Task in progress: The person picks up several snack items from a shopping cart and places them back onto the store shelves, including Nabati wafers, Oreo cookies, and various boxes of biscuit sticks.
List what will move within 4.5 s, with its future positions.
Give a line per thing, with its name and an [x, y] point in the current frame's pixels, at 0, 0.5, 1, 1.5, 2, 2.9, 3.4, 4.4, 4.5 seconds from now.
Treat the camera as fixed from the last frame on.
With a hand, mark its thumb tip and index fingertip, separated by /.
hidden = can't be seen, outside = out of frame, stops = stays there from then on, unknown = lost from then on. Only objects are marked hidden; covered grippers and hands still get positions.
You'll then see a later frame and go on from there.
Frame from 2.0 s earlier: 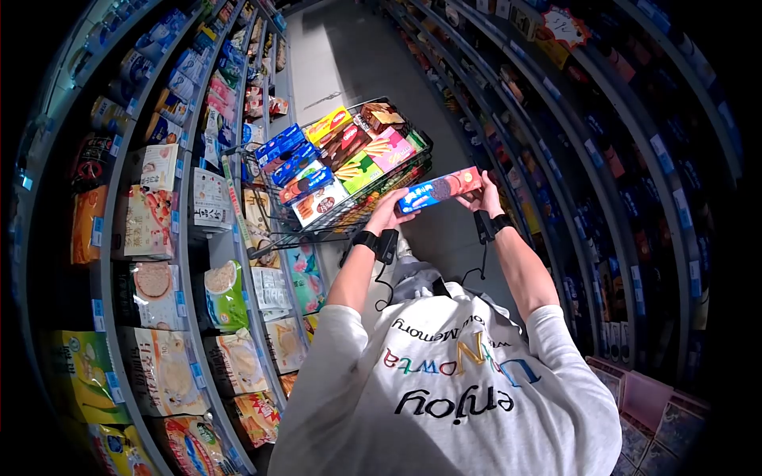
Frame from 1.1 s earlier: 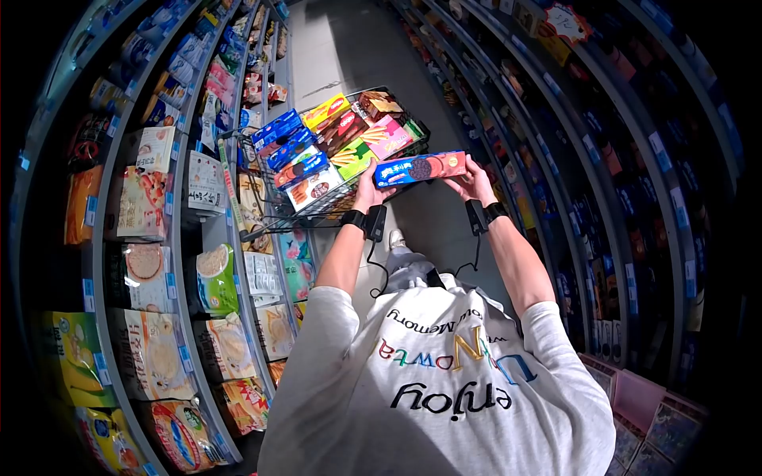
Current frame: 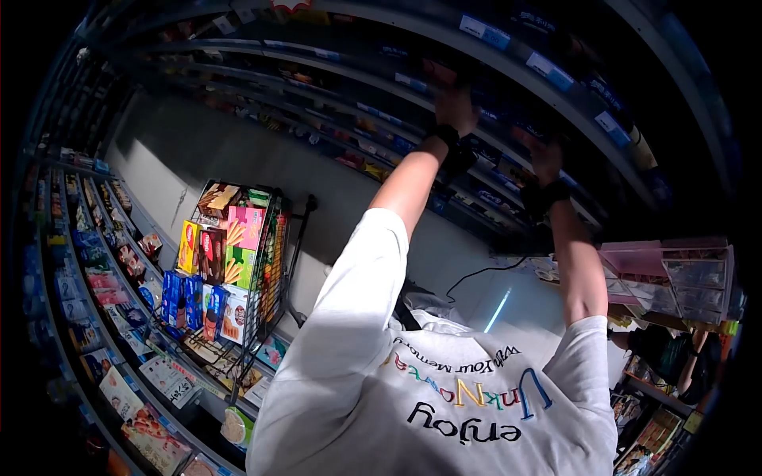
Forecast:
blue and pink Oreo box: [214, 312] [214, 312] [214, 312] [216, 318] [210, 314] [259, 267] [264, 276] [278, 270] [283, 267]
left hand: [478, 104]/[469, 79] [338, 172]/[332, 162] [228, 313]/[228, 311] [231, 330]/[232, 329] [212, 306]/[219, 305] [244, 289]/[243, 287] [230, 305]/[238, 293] [244, 298]/[253, 287] [251, 294]/[256, 284]
right hand: [525, 130]/[546, 124] [398, 147]/[400, 127] [251, 252]/[250, 244] [221, 308]/[205, 295] [219, 314]/[228, 301] [260, 223]/[259, 238] [274, 232]/[269, 241] [292, 226]/[289, 233] [297, 222]/[293, 231]

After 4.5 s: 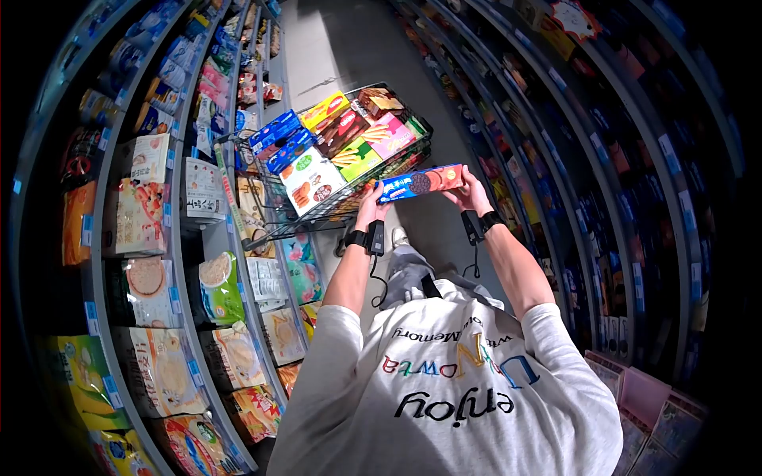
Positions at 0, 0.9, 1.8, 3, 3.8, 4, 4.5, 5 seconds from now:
blue and pink Oreo box: [420, 182] [625, 197] hidden hidden hidden hidden hidden hidden
blue and pink Oreo box: [290, 151] [290, 151] [290, 151] [295, 156] [326, 158] [372, 146] [447, 190] [434, 178]
left hand: [378, 178]/[382, 177] [608, 171]/[609, 154] [555, 162]/[556, 154] [296, 147]/[301, 151] [335, 154]/[334, 158] [374, 146]/[373, 146] [444, 198]/[438, 190] [390, 173]/[396, 174]
right hand: [466, 162]/[454, 165] [633, 222]/[646, 224] [609, 188]/[624, 172] [394, 130]/[395, 130] [399, 141]/[398, 142] [410, 144]/[409, 145] [461, 156]/[461, 151] [477, 159]/[468, 157]

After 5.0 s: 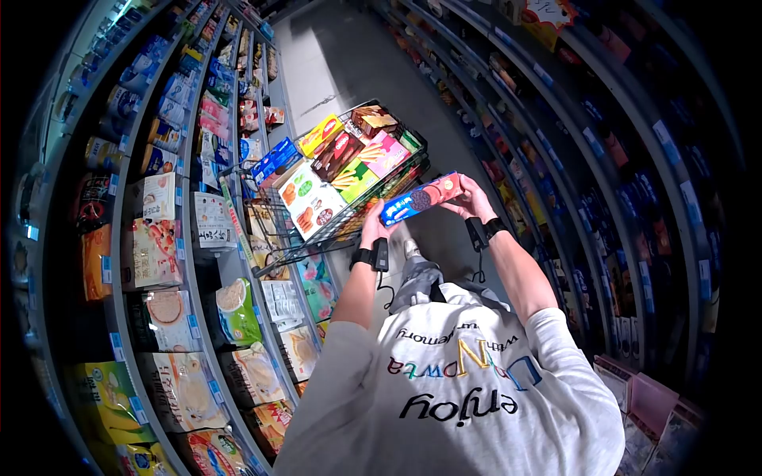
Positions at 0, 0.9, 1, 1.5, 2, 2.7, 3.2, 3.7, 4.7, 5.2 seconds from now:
blue and pink Oreo box: [420, 199] [434, 200] [456, 193] [634, 202] [655, 219] hidden hidden hidden hidden hidden
brown Nabati wafer box: [337, 156] [337, 156] [337, 156] [337, 156] [337, 156] [337, 156] [337, 156] [336, 157] [373, 136] [383, 135]
left hand: [379, 197]/[386, 197] [380, 182]/[389, 184] [405, 172]/[409, 170] [600, 167]/[608, 142] [628, 209]/[634, 185] [355, 191]/[358, 187] [327, 195]/[331, 193] [335, 186]/[337, 186] [356, 143]/[356, 139] [337, 123]/[349, 126]
right hand: [462, 174]/[455, 172] [476, 184]/[469, 178] [488, 183]/[481, 179] [636, 228]/[654, 222] [652, 250]/[670, 261] [434, 180]/[436, 176] [368, 168]/[370, 165] [343, 151]/[334, 138] [361, 112]/[390, 110] [408, 115]/[403, 122]

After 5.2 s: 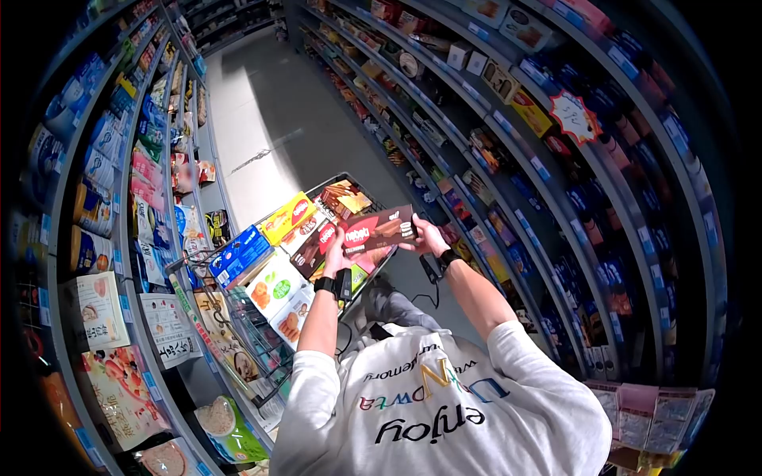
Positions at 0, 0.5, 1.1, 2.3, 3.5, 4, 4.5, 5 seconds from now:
brown Nabati wafer box: [379, 230] [392, 215] [403, 224] [563, 159] hidden hidden hidden hidden
brown Nabati wafer box: [314, 249] [314, 249] [314, 249] [314, 249] [318, 248] [317, 250] [314, 251] [388, 231]
left hand: [339, 224]/[348, 224] [346, 208]/[359, 206] [368, 212]/[372, 209] [546, 152]/[545, 136] [309, 276]/[317, 271] [308, 266]/[315, 264] [317, 261]/[324, 260] [380, 252]/[374, 234]
right hand: [416, 213]/[406, 219] [438, 204]/[425, 206] [444, 219]/[437, 213] [575, 180]/[589, 173] [325, 236]/[327, 230] [319, 234]/[329, 227] [318, 240]/[322, 238] [410, 218]/[406, 228]

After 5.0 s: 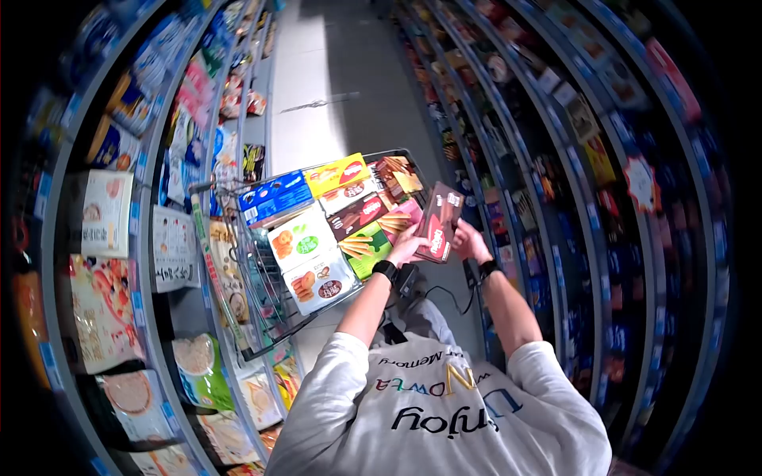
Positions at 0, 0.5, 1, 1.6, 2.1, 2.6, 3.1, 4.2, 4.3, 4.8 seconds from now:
brown Nabati wafer box: [438, 223] [449, 227] [473, 232] [484, 236] [486, 226] [515, 225] [607, 212] hidden hidden hidden
left hand: [429, 242]/[427, 222] [423, 208]/[429, 218] [453, 205]/[457, 210] [466, 207]/[470, 212] [463, 199]/[468, 203] [501, 209]/[502, 204] [596, 190]/[600, 176] [376, 240]/[374, 238] [361, 241]/[359, 237] [347, 244]/[345, 239]
right hand: [465, 218]/[457, 226] [484, 234]/[483, 227] [519, 247]/[506, 242] [529, 252]/[517, 246] [530, 240]/[519, 234] [555, 237]/[547, 235] [614, 236]/[624, 232] [451, 229]/[447, 225] [420, 225]/[421, 219] [370, 204]/[382, 191]

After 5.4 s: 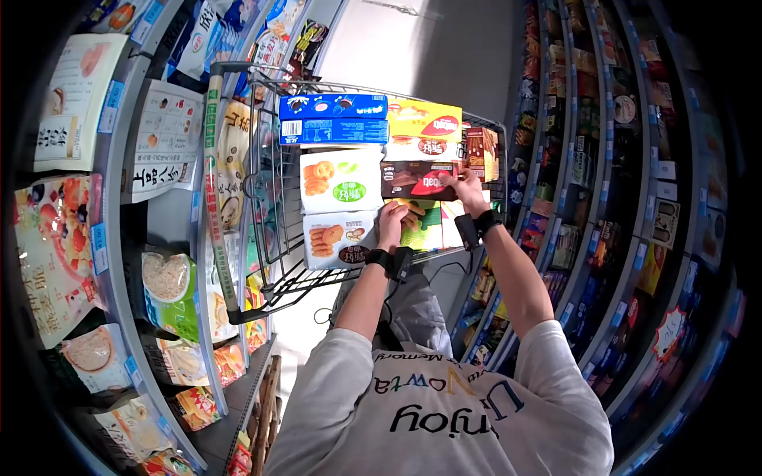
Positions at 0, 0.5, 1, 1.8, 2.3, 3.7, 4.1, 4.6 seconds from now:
brown Nabati wafer box: [420, 180] [470, 204] [520, 253] [520, 260] [518, 265] [628, 333] [634, 332] hidden
left hand: [403, 206]/[406, 201] [434, 212]/[452, 223] [494, 267]/[494, 247] [498, 216]/[503, 217] [500, 224]/[504, 224] [628, 314]/[636, 306] [592, 274]/[593, 270] [400, 196]/[396, 188]
right hand: [442, 172]/[452, 166] [497, 234]/[493, 229] [535, 264]/[529, 258] [562, 279]/[549, 271] [558, 283]/[545, 273] [618, 352]/[623, 357] [617, 321]/[623, 320] [512, 236]/[508, 227]

